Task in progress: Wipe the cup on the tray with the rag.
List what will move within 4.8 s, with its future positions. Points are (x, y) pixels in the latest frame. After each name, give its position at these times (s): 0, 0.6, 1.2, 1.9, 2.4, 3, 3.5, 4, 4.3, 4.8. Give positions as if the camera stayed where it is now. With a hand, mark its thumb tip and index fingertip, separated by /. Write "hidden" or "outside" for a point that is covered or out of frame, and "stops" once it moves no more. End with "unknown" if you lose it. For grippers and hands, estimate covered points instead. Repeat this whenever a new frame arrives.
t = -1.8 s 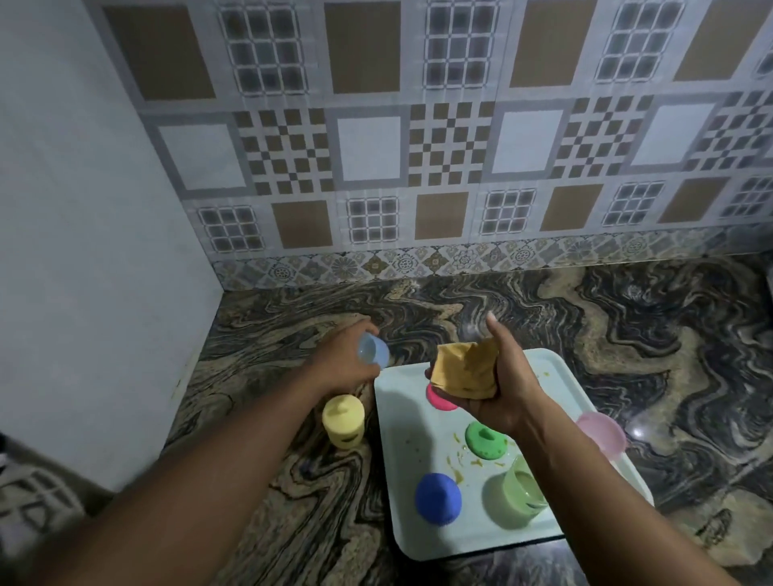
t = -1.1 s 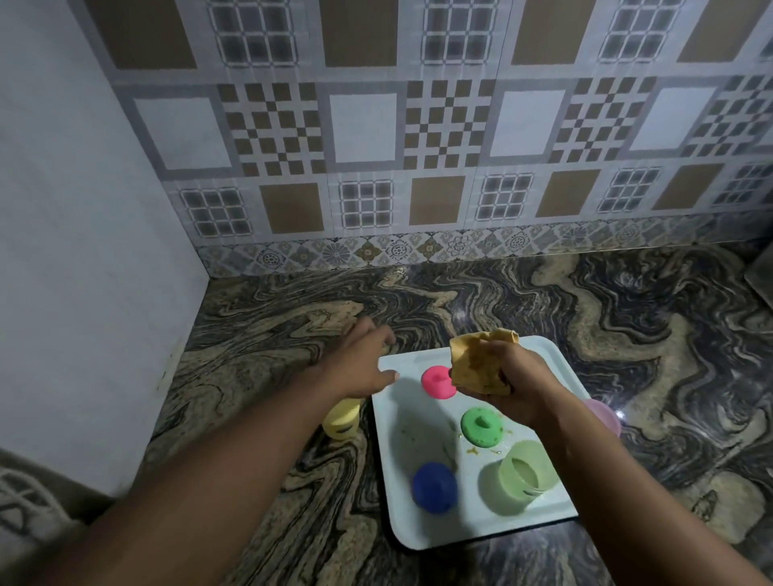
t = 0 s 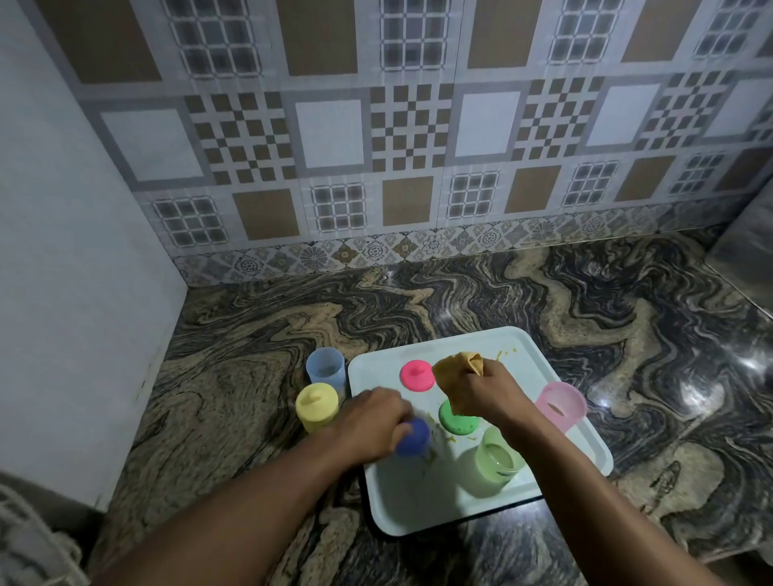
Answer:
yellow rag: (457, 372) (436, 400) (448, 352) (461, 363) (447, 356) (464, 355) (461, 354) (457, 356) (438, 354) (440, 357)
blue lid: (412, 437) (407, 346) (434, 331) (434, 352) (422, 347) (441, 340) (439, 340) (433, 341) (426, 325) (422, 333)
left hand: (404, 425)/(401, 424) (403, 339)/(393, 339) (430, 328)/(419, 342) (434, 328)/(434, 344) (431, 296)/(402, 321) (432, 287)/(427, 326) (435, 287)/(437, 323) (428, 283)/(430, 315) (393, 290)/(400, 313) (408, 281)/(410, 315)
right hand: (456, 384)/(446, 387) (451, 408)/(418, 382) (458, 328)/(441, 345) (454, 335)/(456, 342) (444, 331)/(446, 334) (456, 327)/(459, 332) (455, 325)/(459, 331) (451, 326)/(454, 332) (445, 326)/(446, 330) (437, 330)/(435, 331)

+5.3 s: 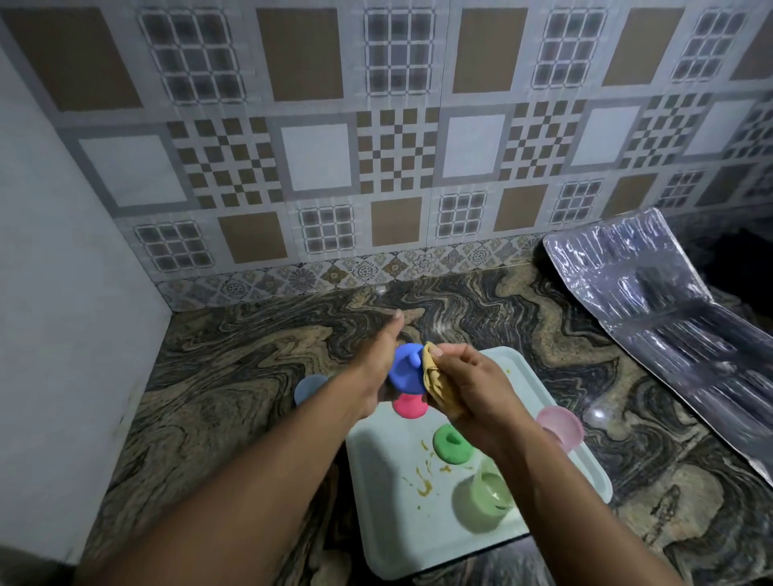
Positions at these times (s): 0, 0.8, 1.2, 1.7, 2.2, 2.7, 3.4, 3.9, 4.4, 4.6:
yellow rag: (437, 381) (443, 378) (459, 379) (413, 395) (418, 393) (476, 360) (508, 392) (463, 389) (456, 417) (458, 432)
blue lid: (409, 369) (416, 374) (352, 358) (314, 390) (315, 393) (318, 392) stops
translucent green cup: (492, 489) (492, 489) (492, 489) (492, 489) (492, 489) (492, 489) (487, 467) (441, 390) (446, 385) (456, 393)
left hand: (405, 310)/(420, 354) (421, 372)/(428, 358) (352, 357)/(352, 343) (321, 389)/(318, 381) (319, 395)/(316, 387) (354, 375)/(351, 355) (486, 465)/(489, 460) (435, 369)/(443, 366) (449, 363)/(454, 364) (449, 374)/(457, 382)
right hand: (427, 351)/(431, 355) (441, 357)/(437, 360) (475, 346)/(437, 362) (413, 376)/(397, 379) (419, 375)/(406, 377) (480, 346)/(468, 340) (513, 373)/(507, 374) (473, 352)/(433, 371) (466, 348)/(434, 358) (455, 373)/(422, 378)

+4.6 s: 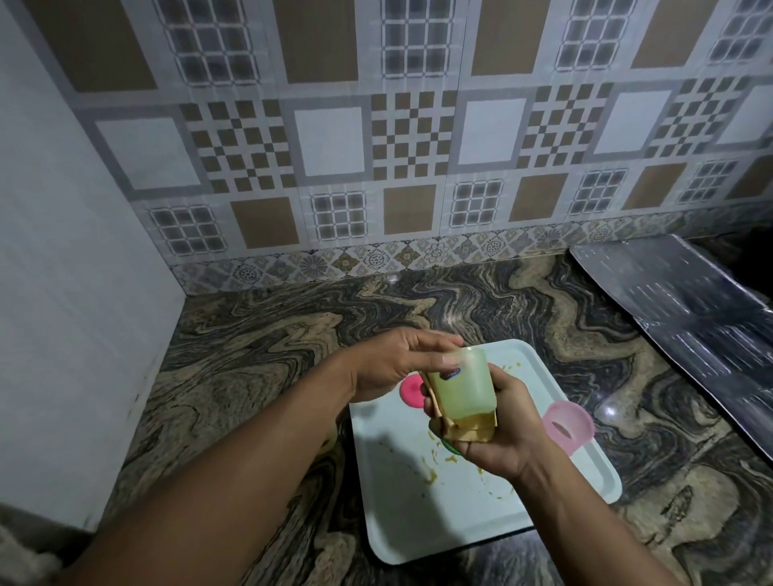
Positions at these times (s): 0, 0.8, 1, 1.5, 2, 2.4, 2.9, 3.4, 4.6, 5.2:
yellow rag: (465, 423) (460, 386) (463, 369) (478, 323) (469, 269) (472, 265) (458, 269) (465, 269) (445, 282) (435, 329)
translucent green cup: (464, 384) (454, 344) (460, 332) (450, 294) (461, 294) (472, 288) (466, 292) (471, 292) (447, 307) (360, 322)
left hand: (458, 365)/(466, 373) (449, 322)/(462, 325) (452, 311)/(463, 311) (431, 282)/(437, 277) (447, 261)/(447, 299) (462, 295)/(448, 274) (473, 311)/(446, 270) (471, 312)/(438, 270) (438, 338)/(444, 288) (367, 336)/(348, 303)
right hand: (464, 364)/(430, 368) (453, 329)/(417, 349) (470, 306)/(434, 322) (498, 294)/(465, 295) (478, 269)/(458, 263) (488, 265)/(456, 262) (479, 270)/(450, 268) (487, 264)/(453, 268) (464, 279)/(436, 290) (444, 293)/(423, 309)

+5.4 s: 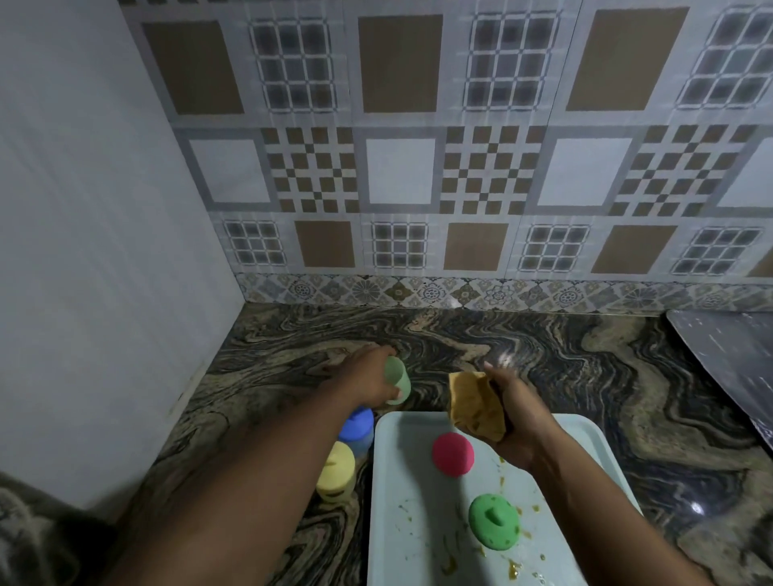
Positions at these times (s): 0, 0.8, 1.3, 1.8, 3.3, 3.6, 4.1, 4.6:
yellow rag: (476, 405) (542, 442) (554, 452) (481, 459) (516, 429) (506, 419) (515, 399) (513, 389)
green lid: (494, 521) (494, 521) (502, 477) (460, 388) (485, 425) (478, 419) (484, 389) (481, 373)
left hand: (400, 392)/(390, 347) (492, 501)/(490, 473) (504, 468)/(496, 454) (458, 384)/(448, 381) (481, 399)/(482, 397) (492, 391)/(484, 410) (487, 349)/(493, 377) (483, 342)/(491, 361)
right hand: (482, 366)/(461, 379) (540, 445)/(527, 419) (542, 445)/(534, 447) (493, 467)/(461, 433) (505, 396)/(505, 398) (495, 386)/(496, 387) (505, 370)/(503, 368) (508, 361)/(506, 361)

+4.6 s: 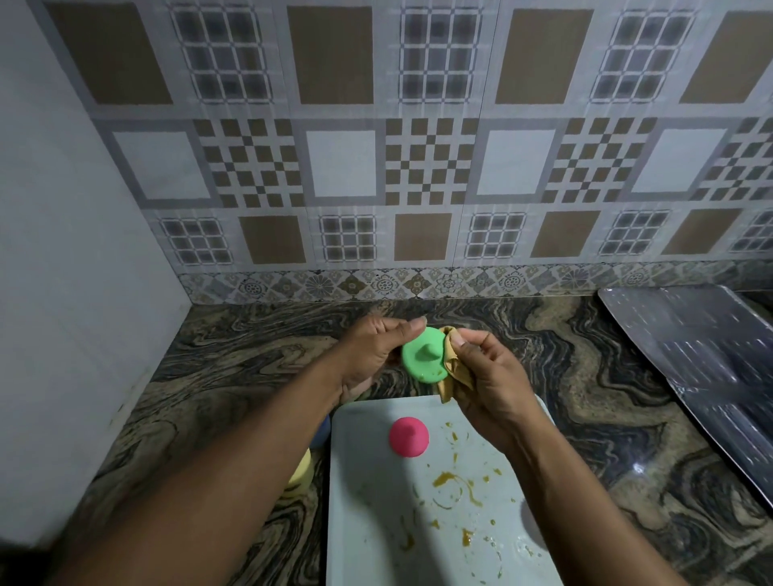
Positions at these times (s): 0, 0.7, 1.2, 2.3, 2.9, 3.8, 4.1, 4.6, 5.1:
yellow rag: (454, 366) (433, 373) (431, 377) (432, 374) (414, 368) (453, 366) (456, 364) (432, 391) (421, 395)
green lid: (426, 354) (409, 357) (408, 363) (404, 360) (402, 348) (426, 356) (425, 345) (355, 358) (343, 365)
left hand: (425, 324)/(434, 342) (397, 299)/(406, 342) (387, 305)/(407, 342) (391, 299)/(399, 329) (360, 312)/(378, 333) (437, 347)/(437, 340) (421, 336)/(420, 331) (353, 350)/(354, 345) (342, 363)/(343, 356)
right hand: (449, 340)/(447, 340) (429, 349)/(431, 349) (428, 350)/(432, 354) (421, 344)/(423, 346) (417, 340)/(417, 347) (448, 340)/(446, 343) (465, 345)/(457, 342) (427, 368)/(420, 372) (419, 385)/(422, 384)

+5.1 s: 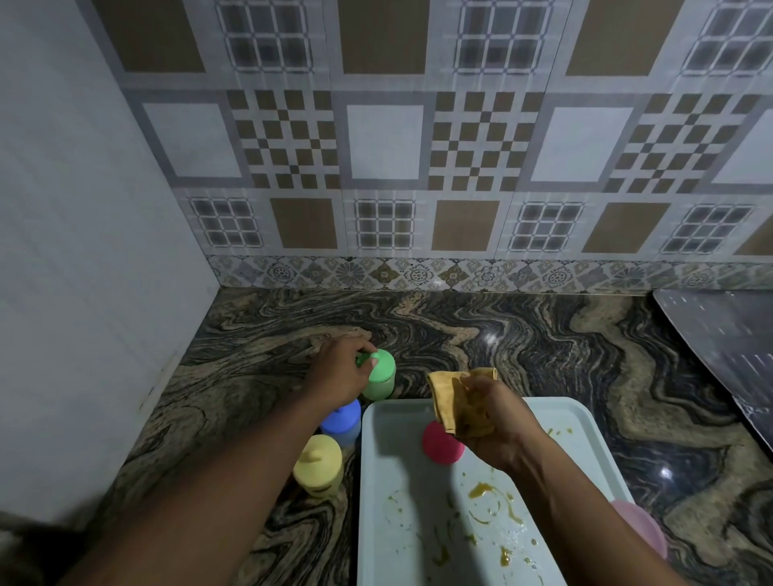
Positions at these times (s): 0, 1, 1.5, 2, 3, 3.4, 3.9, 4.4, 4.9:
yellow rag: (461, 401) (444, 406) (475, 395) (643, 452) (585, 459) (560, 462) (555, 450) (557, 462) (567, 416)
translucent pink cup: (639, 529) (639, 529) (639, 529) (639, 529) (571, 441) (563, 414) (529, 418) (552, 420) (543, 423)
left hand: (375, 359)/(375, 352) (394, 368)/(379, 359) (414, 361)/(400, 316) (549, 412)/(563, 403) (575, 422)/(570, 421) (538, 384)/(553, 382) (535, 380)/(546, 387) (571, 381)/(575, 386) (556, 382)/(568, 390)
right hand: (459, 390)/(463, 390) (443, 391)/(449, 395) (476, 381)/(467, 380) (658, 447)/(628, 425) (620, 402)/(548, 421) (571, 391)/(518, 390) (552, 386)/(489, 403) (569, 365)/(497, 392) (568, 360)/(501, 389)

